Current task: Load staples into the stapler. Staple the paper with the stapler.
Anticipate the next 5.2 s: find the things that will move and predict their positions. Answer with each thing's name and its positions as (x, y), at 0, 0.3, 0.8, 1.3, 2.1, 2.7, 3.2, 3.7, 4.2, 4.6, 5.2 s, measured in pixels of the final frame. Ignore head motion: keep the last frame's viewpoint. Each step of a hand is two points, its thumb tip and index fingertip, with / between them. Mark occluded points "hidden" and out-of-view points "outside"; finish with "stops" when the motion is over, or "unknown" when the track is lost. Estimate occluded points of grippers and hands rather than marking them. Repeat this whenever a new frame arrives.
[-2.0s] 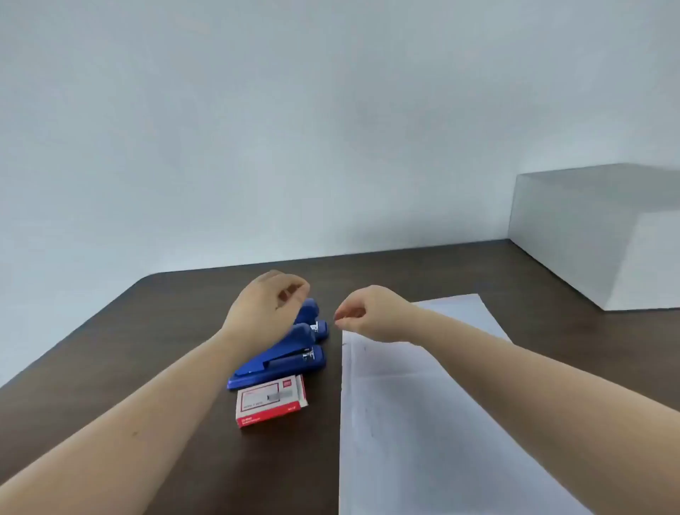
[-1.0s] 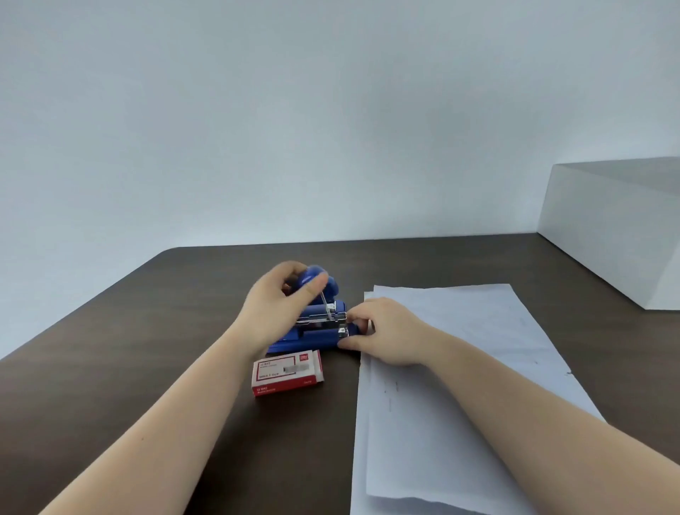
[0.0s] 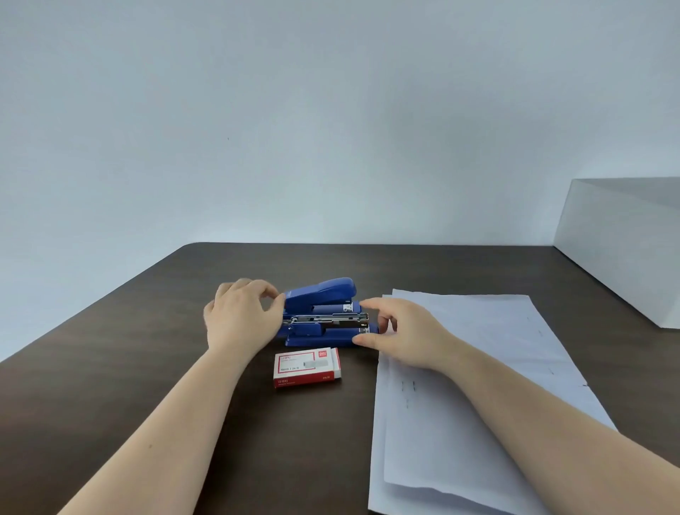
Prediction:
blue stapler: (324, 330) (324, 329) (324, 329) (324, 329) (328, 332) (315, 332) (309, 332) (319, 331) (322, 326) (350, 323) (351, 321)
red and white staple box: (306, 366) (307, 368) (310, 368) (312, 367) (324, 370) stops
strip of staples: hidden hidden hidden (336, 366) (363, 296) (334, 311) hidden hidden hidden hidden hidden
left hand: (280, 292)/(278, 294) (333, 377)/(327, 351) (329, 384)/(321, 358) (317, 384)/(307, 356) (315, 328)/(312, 316) (279, 291)/(280, 296) (285, 303)/(277, 296) (270, 334)/(257, 319) (323, 280)/(316, 256) (367, 313)/(372, 296) (363, 323)/(372, 293)
right hand: (352, 331)/(351, 301) (331, 366)/(332, 334) (335, 380)/(343, 358) (336, 345)/(330, 341) (363, 303)/(352, 287) (327, 314)/(322, 311) (321, 325)/(311, 298) (332, 307)/(351, 327) (398, 277)/(397, 295) (424, 288)/(430, 281) (420, 282)/(421, 287)

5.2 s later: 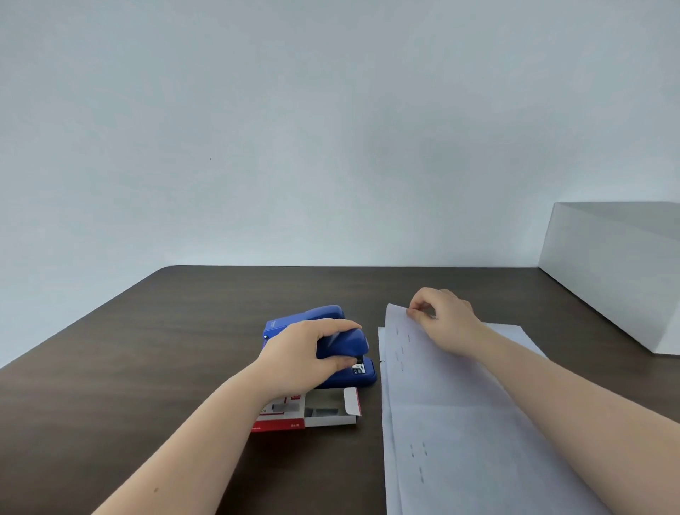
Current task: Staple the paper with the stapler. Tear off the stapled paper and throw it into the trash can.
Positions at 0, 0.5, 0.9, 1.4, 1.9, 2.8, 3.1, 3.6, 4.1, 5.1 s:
blue stapler: (340, 356) (350, 351) (358, 361) (383, 366) (387, 370) (370, 378) stops
white sheet of paper: (478, 414) (463, 414) (461, 415) (455, 408) (461, 413) (543, 394) (591, 406) (646, 459) (663, 436) outside
left hand: (353, 356)/(361, 323) (367, 356)/(375, 324) (376, 313)/(369, 348) (383, 337)/(382, 351) (388, 344)/(380, 353) (375, 288)/(387, 280) (422, 319)/(426, 316) (426, 316)/(433, 322) (433, 240)/(460, 253) (420, 311)/(382, 261)
right hand: (410, 309)/(412, 314) (384, 320)/(384, 322) (386, 317)/(385, 320) (385, 318)/(385, 322) (386, 319)/(385, 323) (449, 258)/(446, 266) (456, 236)/(452, 247) (457, 235)/(449, 230) (428, 326)/(418, 282) (530, 356)/(529, 247)

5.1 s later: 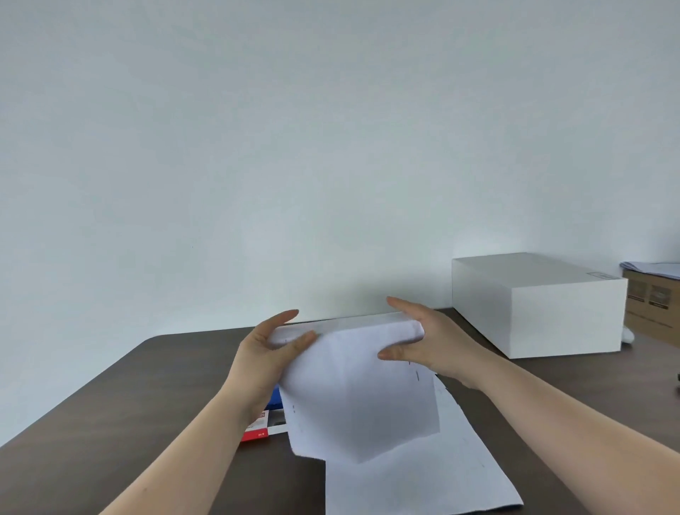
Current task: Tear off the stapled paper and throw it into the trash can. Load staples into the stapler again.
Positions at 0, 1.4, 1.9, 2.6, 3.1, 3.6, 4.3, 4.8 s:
blue stapler: (275, 398) (275, 398) (275, 398) (275, 398) (275, 398) (275, 398) (306, 387) (321, 381)
white sheet of paper: (359, 382) outside outside outside outside hidden hidden hidden
white sheet of paper: (414, 467) (414, 467) (414, 467) (414, 467) (414, 467) (414, 467) (414, 467) (389, 418)
left hand: (318, 336)/(303, 312) outside outside outside outside (476, 425)/(467, 452) (299, 377)/(304, 375) (332, 353)/(326, 339)
right hand: (376, 354)/(383, 297) outside outside outside outside (502, 433)/(518, 441) (348, 375)/(348, 375) (353, 356)/(356, 361)

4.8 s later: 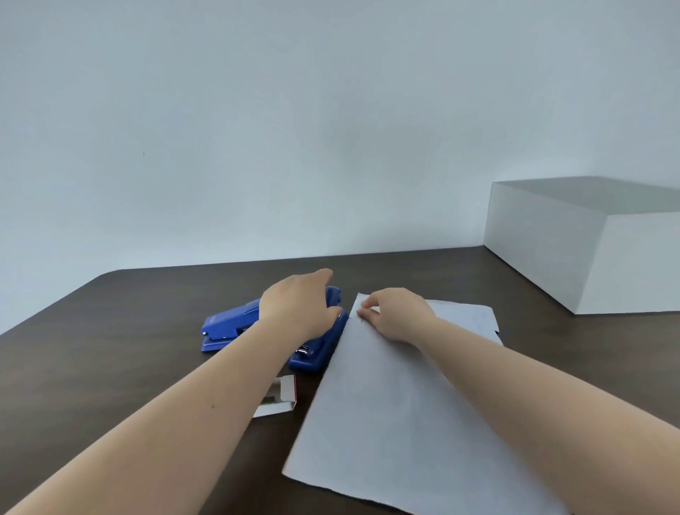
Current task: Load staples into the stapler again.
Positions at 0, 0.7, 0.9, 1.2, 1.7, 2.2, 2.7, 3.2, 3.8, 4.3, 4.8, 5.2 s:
blue stapler: (319, 338) (309, 290) (308, 286) (306, 277) stops
blue stapler: (234, 324) (234, 324) (234, 324) (234, 324) (288, 338) (295, 336) (273, 341) (278, 341) (252, 341) (252, 341) (252, 341) (260, 345)
red and white staple box: (273, 397) (273, 397) (273, 397) (273, 397) (273, 397) (273, 397) (273, 397) (273, 397) (241, 403) (240, 404) (245, 397) (239, 399)
strip of staples: hidden (263, 403) (263, 403) (263, 403) (263, 403) (263, 403) (263, 403) (263, 403) (263, 403) (260, 403) (291, 323) (313, 292)
white sheet of paper: (414, 393) (432, 379) (440, 385) stops
left hand: (334, 301)/(326, 282) (317, 262)/(303, 267) (312, 260)/(301, 265) (310, 255)/(304, 259) (319, 318)/(292, 326) (331, 316)/(297, 320) (195, 274)/(207, 279) (177, 330)/(200, 322) (264, 433)/(280, 376) (271, 422)/(271, 380) (277, 402)/(279, 370) (266, 343)/(261, 343)
right hand: (362, 305)/(365, 310) (359, 300)/(360, 313) (360, 300)/(360, 313) (360, 301)/(365, 319) (351, 320)/(334, 303) (307, 351)/(329, 342) (309, 347)/(320, 338) (314, 345)/(308, 317) (272, 380)/(261, 380) (258, 397)/(252, 400) (296, 329)/(303, 323) (313, 299)/(314, 296)

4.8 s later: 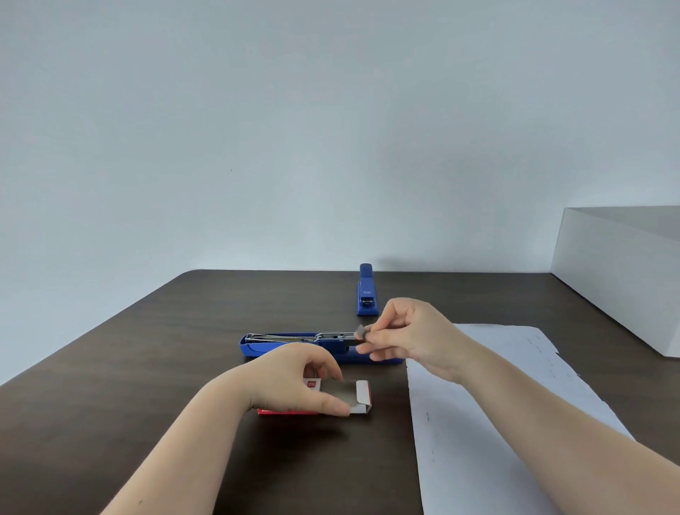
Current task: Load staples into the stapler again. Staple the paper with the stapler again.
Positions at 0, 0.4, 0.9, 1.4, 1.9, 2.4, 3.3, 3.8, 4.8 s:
blue stapler: (338, 346) (340, 349) (331, 350) (331, 349) (331, 349) (333, 349) (341, 347) (352, 344) (385, 348)
strip of staples: (361, 332) (381, 305) (359, 329) (351, 330) (350, 333) (350, 331) hidden hidden hidden
left hand: (350, 404)/(349, 374) (342, 348)/(335, 348) (306, 320)/(302, 324) (300, 324)/(301, 324) (299, 326)/(302, 325) (300, 327)/(301, 326) (292, 353)/(297, 333) (296, 330)/(292, 297) (404, 342)/(404, 318)
right hand: (368, 338)/(375, 333) (383, 312)/(385, 308) (355, 335)/(354, 332) (347, 335)/(340, 329) (347, 338)/(339, 331) (347, 335)/(338, 329) (369, 314)/(360, 333) (397, 294)/(391, 313) (452, 312)/(468, 326)

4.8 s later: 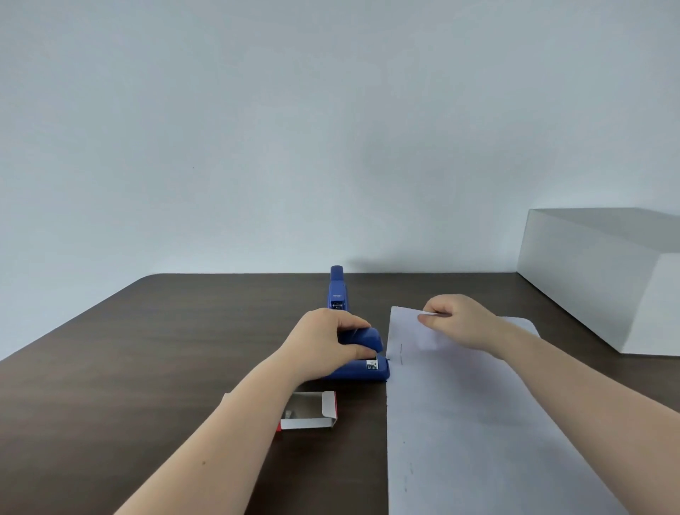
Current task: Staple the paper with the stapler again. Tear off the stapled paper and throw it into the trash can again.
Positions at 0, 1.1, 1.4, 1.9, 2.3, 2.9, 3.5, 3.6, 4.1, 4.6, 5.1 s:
blue stapler: (353, 356) (342, 357) (352, 366) (344, 377) (347, 370) (382, 395) stops
white sheet of paper: (483, 409) (457, 423) (454, 423) (456, 430) (457, 427) (525, 476) outside outside hidden hidden hidden
left hand: (372, 349)/(373, 323) (359, 306)/(352, 337) (358, 318)/(350, 323) (348, 331)/(353, 339) (360, 319)/(361, 322) (401, 300)/(400, 322) (415, 348)/(424, 374) (432, 340)/(444, 371) (527, 381)/(425, 313) (426, 382)/(421, 361) outside
right hand: (422, 316)/(437, 330) (372, 333)/(382, 340) (376, 335)/(384, 344) (371, 338)/(381, 347) (370, 338)/(381, 345) (418, 295)/(429, 312) (462, 324)/(458, 292) (463, 358)/(467, 320) outside outside outside

